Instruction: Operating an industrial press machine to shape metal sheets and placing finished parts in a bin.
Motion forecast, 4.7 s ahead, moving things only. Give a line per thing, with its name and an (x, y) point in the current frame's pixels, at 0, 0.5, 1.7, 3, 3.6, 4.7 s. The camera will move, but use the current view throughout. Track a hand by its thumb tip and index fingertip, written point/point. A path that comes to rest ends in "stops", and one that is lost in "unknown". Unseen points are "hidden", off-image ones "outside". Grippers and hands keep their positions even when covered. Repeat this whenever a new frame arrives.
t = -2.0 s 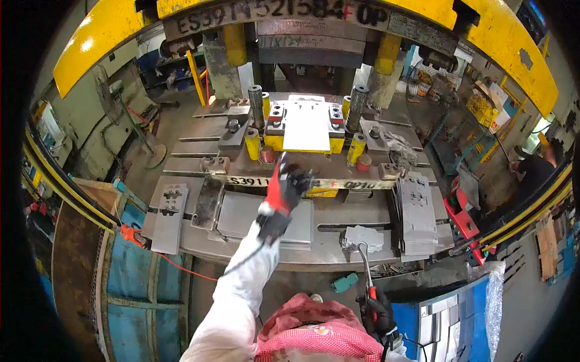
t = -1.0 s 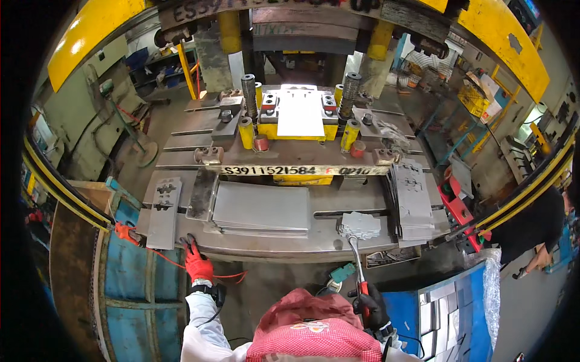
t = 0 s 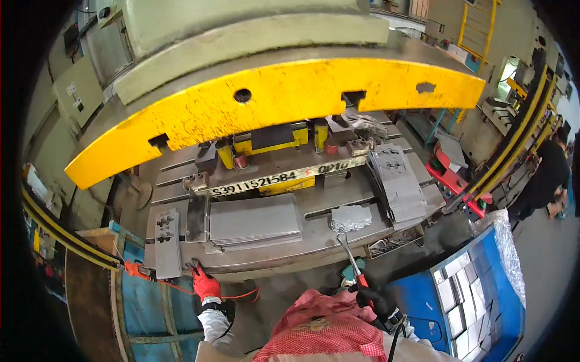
red-handled magnetic pickup tool: (357, 270) (337, 215) (380, 242) (324, 166) (307, 141) (377, 271)
rectangular metal sheet: (272, 136) (272, 136) (273, 123) (284, 148) (272, 134) (270, 135)
left hand: (209, 278)/(195, 263) (214, 277)/(197, 261) (279, 160)/(277, 153) (209, 147)/(209, 139) (273, 185)/(281, 181) (275, 158)/(286, 156)
right hand: (362, 290)/(360, 272) (349, 236)/(342, 215) (385, 257)/(380, 245) (334, 184)/(326, 173) (316, 148)/(309, 145) (378, 287)/(376, 278)

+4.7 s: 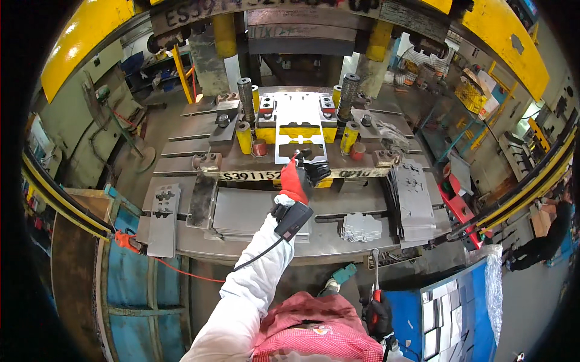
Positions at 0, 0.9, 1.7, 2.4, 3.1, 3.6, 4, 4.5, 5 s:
red-handled magnetic pickup tool: (377, 286) (381, 288) (365, 214) (392, 232) (384, 238) (336, 215) (351, 250) (357, 279) (348, 198)
rectangular metal sheet: (299, 127) (301, 119) (302, 126) (292, 139) (73, 295) hidden hidden hidden hidden
rectangular metal sheet: (254, 211) (254, 211) (254, 211) (254, 211) (254, 211) (254, 211) (265, 220) (278, 208) (303, 127)
small stamped metal plate: hidden hidden hidden (354, 186) (366, 226) stops
left hand: (298, 152)/(310, 151) (297, 151)/(312, 151) (297, 152)/(311, 152) (290, 182)/(287, 166) (102, 313)/(97, 308) (190, 280)/(186, 276) (277, 256)/(288, 243) (287, 256)/(289, 245) (283, 148)/(289, 143)
right hand: (375, 302)/(374, 292) (380, 302)/(378, 296) (367, 241)/(369, 214) (396, 253)/(392, 229) (387, 255)/(384, 243) (346, 233)/(339, 216) (362, 269)/(353, 247) (378, 293)/(358, 273) (363, 218)/(350, 202)

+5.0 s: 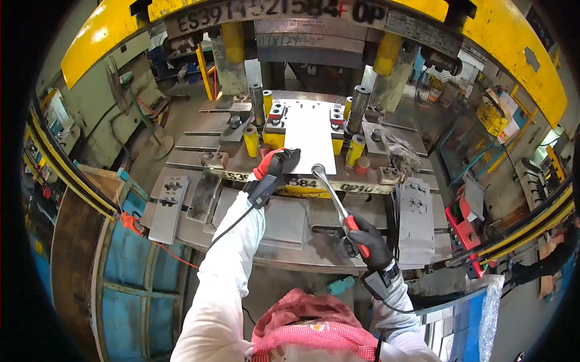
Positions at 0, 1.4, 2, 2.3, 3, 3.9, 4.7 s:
red-handled magnetic pickup tool: (343, 211) (356, 280) (363, 292) (367, 296) (366, 299) (366, 301) (342, 139)
rectangular metal sheet: (309, 136) (305, 134) (312, 135) (315, 135) hidden (306, 152) (308, 135)
left hand: (289, 154)/(296, 150) (301, 164)/(312, 166) (300, 159)/(315, 159) (302, 159)/(317, 160) unknown
right hand: (354, 233)/(345, 215) (359, 301)/(354, 291) (364, 312)/(359, 301) (367, 315)/(363, 305) (365, 318)/(363, 308) (366, 320)/(362, 308) (347, 160)/(344, 148)

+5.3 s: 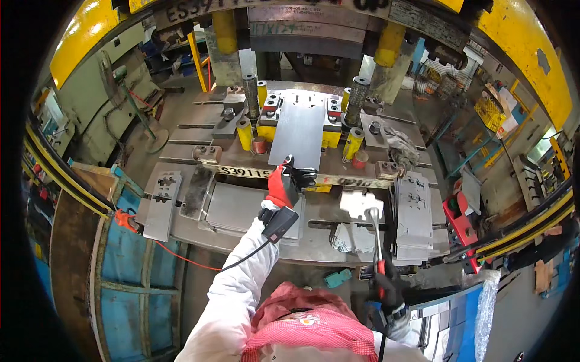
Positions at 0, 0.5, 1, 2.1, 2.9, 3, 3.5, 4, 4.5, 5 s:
red-handled magnetic pickup tool: (379, 253) (370, 272) (370, 276) (367, 279) (343, 286) (342, 288) (346, 291) (344, 291) (338, 290) (333, 142)
rectangular metal sheet: (298, 133) (304, 116) (303, 115) (299, 117) (297, 122) stops
small stamped metal plate: (361, 205) (354, 236) stops
left hand: (288, 158)/(302, 162) (294, 137)/(308, 137) (294, 135)/(309, 137) (281, 138)/(299, 139) (210, 254)/(198, 235) (209, 254)/(197, 236) (207, 255)/(197, 235) stops
right hand: (375, 275)/(381, 251) (367, 291)/(372, 274) (369, 293)/(368, 281) (366, 296)/(363, 288) (341, 306)/(340, 296) (341, 308)/(340, 298) (344, 308)/(344, 296) (342, 311)/(344, 293) (336, 309)/(339, 289) (337, 166)/(335, 150)

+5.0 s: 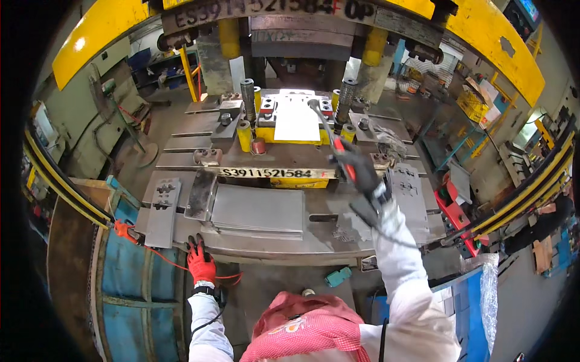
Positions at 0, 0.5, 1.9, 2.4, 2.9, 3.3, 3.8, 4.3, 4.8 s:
red-handled magnetic pickup tool: (333, 136) (370, 178) (345, 248) (334, 145) (327, 152) (370, 158) (423, 178) (371, 193) (383, 188)
rectangular metal sheet: (297, 117) (297, 117) (289, 212) (319, 184) (325, 207) (332, 201) (322, 217) (326, 206) (339, 185)
small stamped metal plate: hidden (325, 128) (357, 226) stops
left hand: (208, 257)/(199, 240) (218, 246)/(206, 236) (269, 169)/(273, 165) (263, 163)/(259, 151) (315, 185)/(300, 170) (317, 184)/(318, 177) (295, 195)/(298, 185) (295, 176)/(303, 168) (326, 239)/(328, 220)
right hand: (339, 157)/(334, 144) (376, 202)/(370, 178) (356, 268)/(345, 238) (343, 166)/(336, 153) (332, 170)/(336, 152) (361, 183)/(358, 170) (411, 192)/(403, 168) (355, 211)/(354, 210) (364, 198)/(362, 200)

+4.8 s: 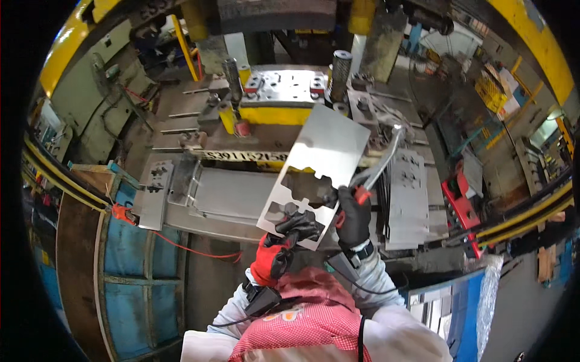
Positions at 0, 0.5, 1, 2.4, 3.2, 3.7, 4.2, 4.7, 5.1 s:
red-handled magnetic pickup tool: (370, 181) (384, 237) (379, 255) (370, 286) (375, 295) (377, 294) (379, 297) (355, 256) (305, 110)
rectangular metal sheet: (314, 176) (280, 109) (285, 107) (281, 107) (284, 106) (281, 106) (282, 120) (281, 105) (278, 114)
left hand: (297, 235)/(303, 214) (277, 162)/(278, 143) (293, 141)/(295, 131) (281, 136)/(290, 130) (282, 135)/(290, 130) (279, 134)/(289, 129) (280, 134)/(290, 130) (275, 136)/(286, 138) (278, 150)/(286, 147)
right hand: (346, 191)/(345, 192) (363, 249)/(364, 239) (357, 266)/(358, 256) (347, 296)/(354, 286) (358, 299)/(352, 297) (361, 296)/(356, 295) (362, 297)/(356, 294) (342, 276)/(347, 261) (307, 131)/(309, 119)

